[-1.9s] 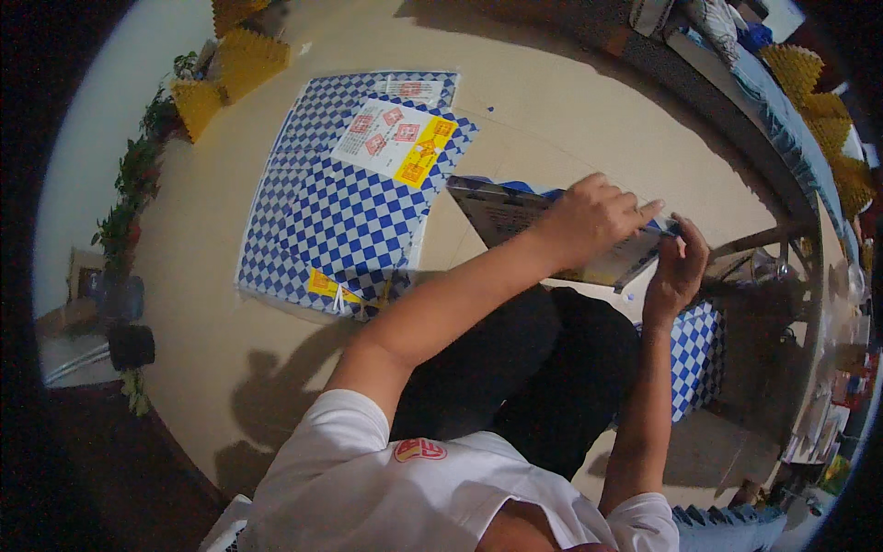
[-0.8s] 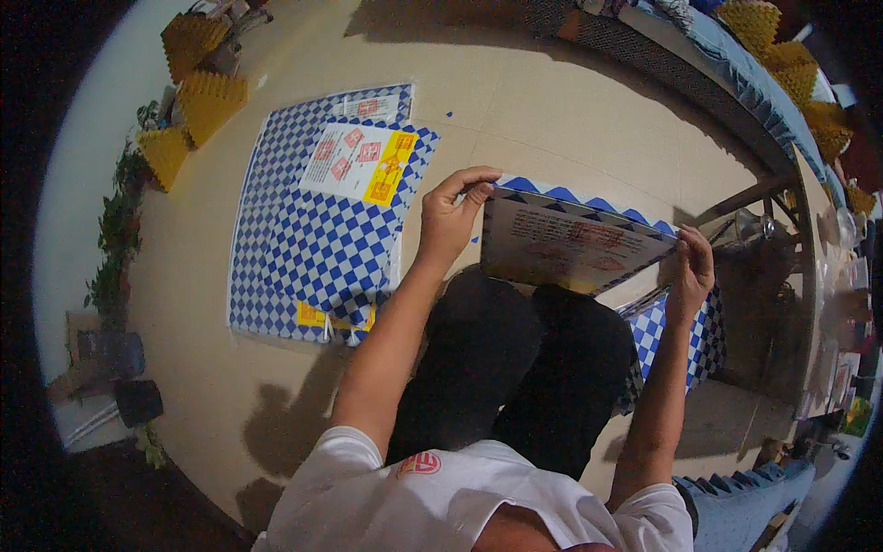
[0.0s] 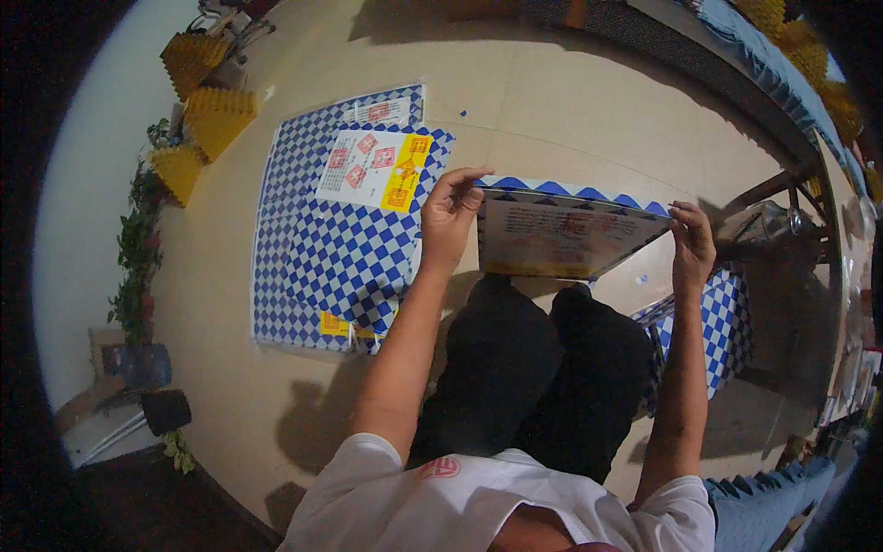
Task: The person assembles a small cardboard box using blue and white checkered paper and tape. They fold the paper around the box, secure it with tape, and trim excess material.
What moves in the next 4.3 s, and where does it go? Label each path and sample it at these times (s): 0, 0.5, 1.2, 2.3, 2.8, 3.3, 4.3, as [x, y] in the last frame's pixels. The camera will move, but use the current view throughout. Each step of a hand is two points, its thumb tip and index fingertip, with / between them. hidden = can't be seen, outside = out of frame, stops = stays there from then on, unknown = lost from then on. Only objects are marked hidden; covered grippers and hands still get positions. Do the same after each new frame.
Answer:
flat blue-and-white checkered paper box: [566, 228] [558, 231] [555, 242] [573, 189] stops
left hand: [481, 188]/[482, 173] [462, 184]/[462, 180] [466, 205]/[461, 201] [548, 173]/[566, 152] [528, 167]/[539, 148] stops
right hand: [672, 223]/[674, 212] [662, 224]/[664, 215] [627, 237]/[616, 220] [642, 220]/[651, 211] [647, 237]/[648, 238] [645, 234]/[644, 238] [641, 245]/[637, 246]

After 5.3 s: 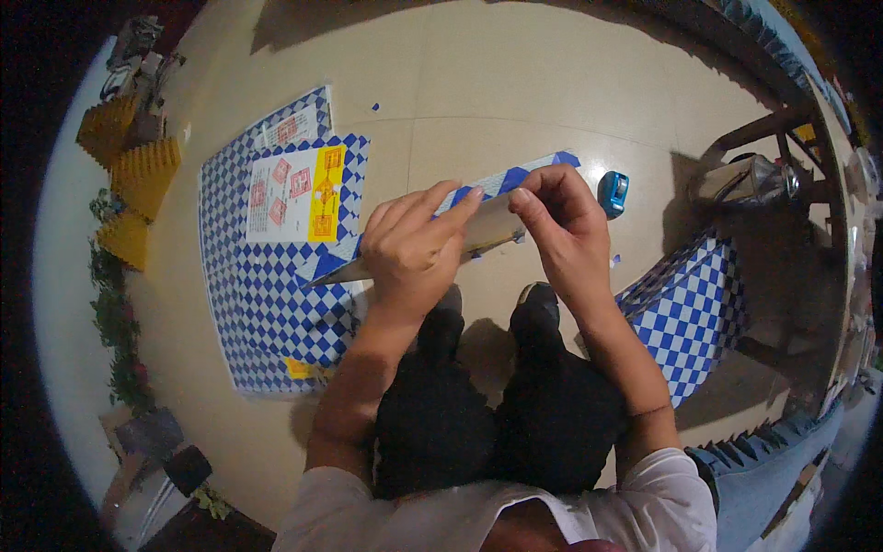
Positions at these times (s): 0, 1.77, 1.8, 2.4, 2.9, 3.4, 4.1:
flat blue-and-white checkered paper box: [469, 221] [411, 254] [402, 256] [422, 224] [424, 191] [444, 178] [430, 178]
left hand: [454, 220]/[476, 194] [480, 220]/[485, 195] [481, 219]/[486, 195] [358, 255]/[350, 234] [343, 240]/[337, 224] [302, 246]/[300, 231] [287, 250]/[284, 233]
right hand: [516, 195]/[524, 194] [529, 199]/[525, 167] [530, 200]/[521, 169] [523, 166]/[501, 145] [518, 130]/[501, 97] [620, 218]/[623, 212] [611, 201]/[610, 205]

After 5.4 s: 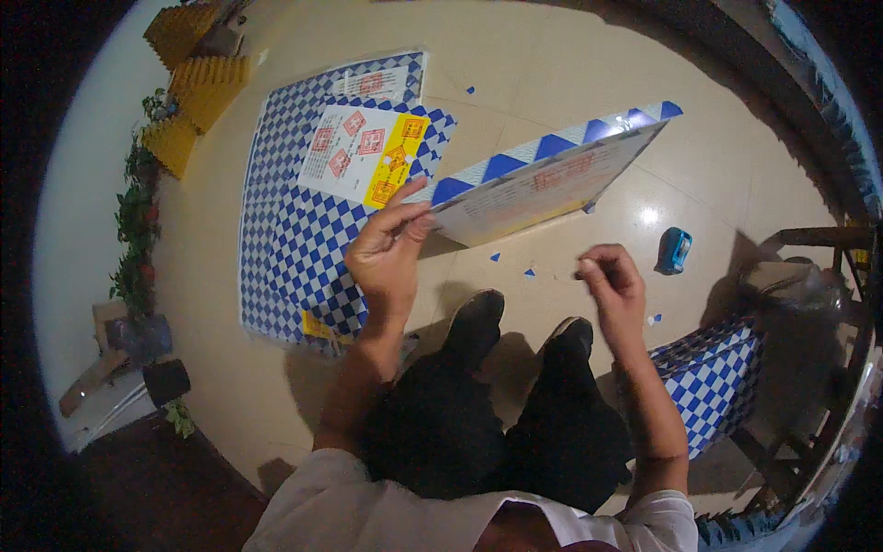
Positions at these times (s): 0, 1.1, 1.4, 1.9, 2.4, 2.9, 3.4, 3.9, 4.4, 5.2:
flat blue-and-white checkered paper box: [538, 182] [536, 171] [545, 170] [559, 183] [532, 203] [546, 228] [582, 286] [561, 283] [557, 281] [590, 286]
left hand: [430, 218]/[424, 200] [469, 231]/[460, 219] [470, 233]/[460, 220] [471, 241]/[463, 231] [417, 229]/[409, 218] [390, 245]/[384, 237] [466, 252]/[464, 236] [491, 228]/[501, 218] [481, 231]/[501, 224] [478, 241]/[475, 223]
right hand: [583, 262]/[585, 258] [478, 214]/[499, 163] [491, 223]/[501, 178] [494, 242]/[478, 203] [616, 208]/[666, 149] [645, 232]/[654, 185] [606, 276]/[601, 257] [569, 273]/[559, 253] [553, 267]/[531, 242] [499, 243]/[496, 233]

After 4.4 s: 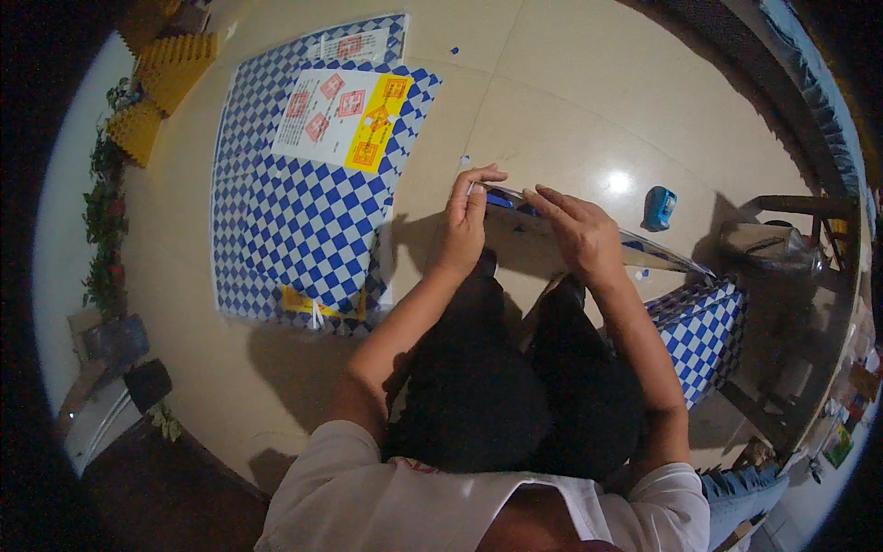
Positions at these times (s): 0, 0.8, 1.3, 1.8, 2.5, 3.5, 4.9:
flat blue-and-white checkered paper box: [559, 232] [593, 235] [593, 236] [605, 237] [602, 235] [591, 227] [327, 417]
left hand: [480, 184]/[499, 177] [476, 195]/[473, 175] [476, 203]/[472, 183] [480, 196]/[476, 181] [482, 199]/[477, 190] [472, 192]/[472, 174] [611, 496]/[635, 532]
right hand: [553, 219]/[532, 194] [499, 195]/[496, 185] [493, 191]/[495, 180] [524, 212]/[516, 191] [514, 211]/[504, 188] [608, 244]/[607, 227] [577, 385]/[603, 352]

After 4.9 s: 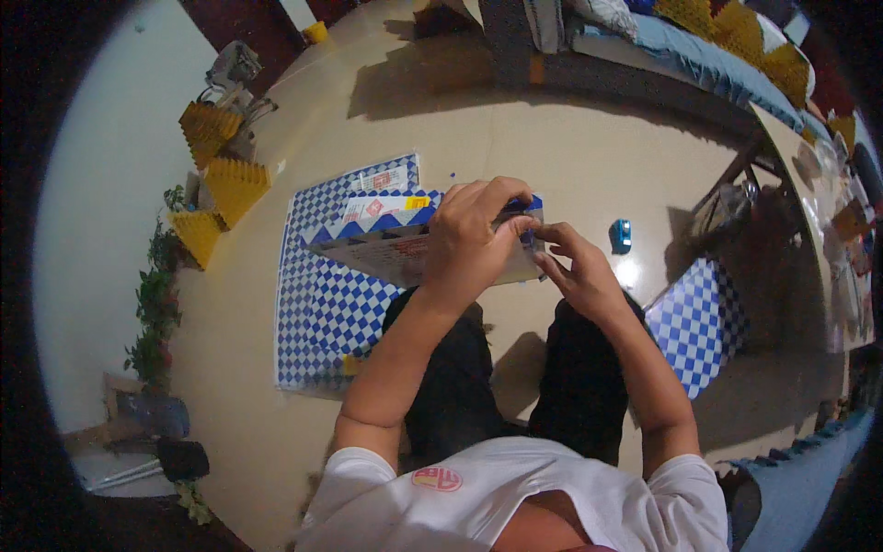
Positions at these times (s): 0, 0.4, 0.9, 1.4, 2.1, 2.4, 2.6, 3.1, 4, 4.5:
flat blue-and-white checkered paper box: [414, 246] [456, 283] [534, 301] [530, 302] [529, 295] [531, 295] [531, 295] [534, 297] [546, 297] [543, 298]
left hand: [533, 221]/[525, 194] [539, 286]/[538, 266] [549, 296]/[550, 273] [542, 297]/[540, 275] [542, 300]/[538, 277] [542, 306]/[537, 282] [543, 306]/[537, 283] [544, 308]/[542, 285] [545, 306]/[545, 286] [545, 295]/[540, 278]
right hand: [538, 257]/[542, 235] [556, 273]/[554, 263] [561, 285]/[564, 277] [549, 279]/[551, 272] [548, 284]/[549, 276] [549, 286]/[548, 278] [552, 288]/[546, 281] [547, 287]/[547, 281] [554, 275]/[548, 275] [550, 285]/[551, 276]

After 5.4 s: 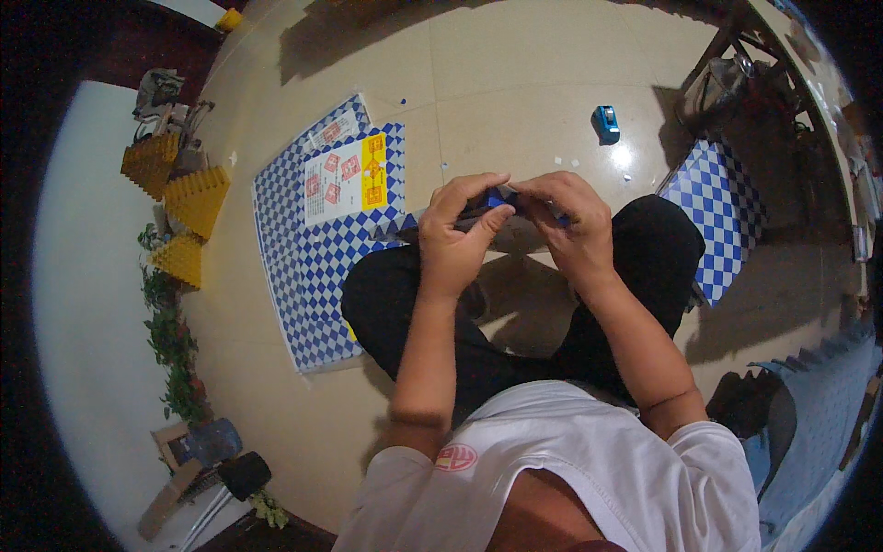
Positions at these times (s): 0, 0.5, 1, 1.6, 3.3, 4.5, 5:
flat blue-and-white checkered paper box: [508, 218] [491, 219] [475, 223] [480, 226] [421, 203] [452, 183] [494, 148]
left hand: [510, 209]/[498, 180] [476, 209]/[476, 194] [465, 214]/[473, 204] [449, 209]/[460, 199] [522, 143]/[507, 121] [466, 158]/[445, 142] [510, 171]/[494, 155]
right hand: [530, 207]/[523, 188] [510, 213]/[504, 198] [489, 218]/[492, 206] [483, 230]/[478, 204] [517, 163]/[519, 151] [522, 186]/[517, 158] [630, 145]/[631, 141]

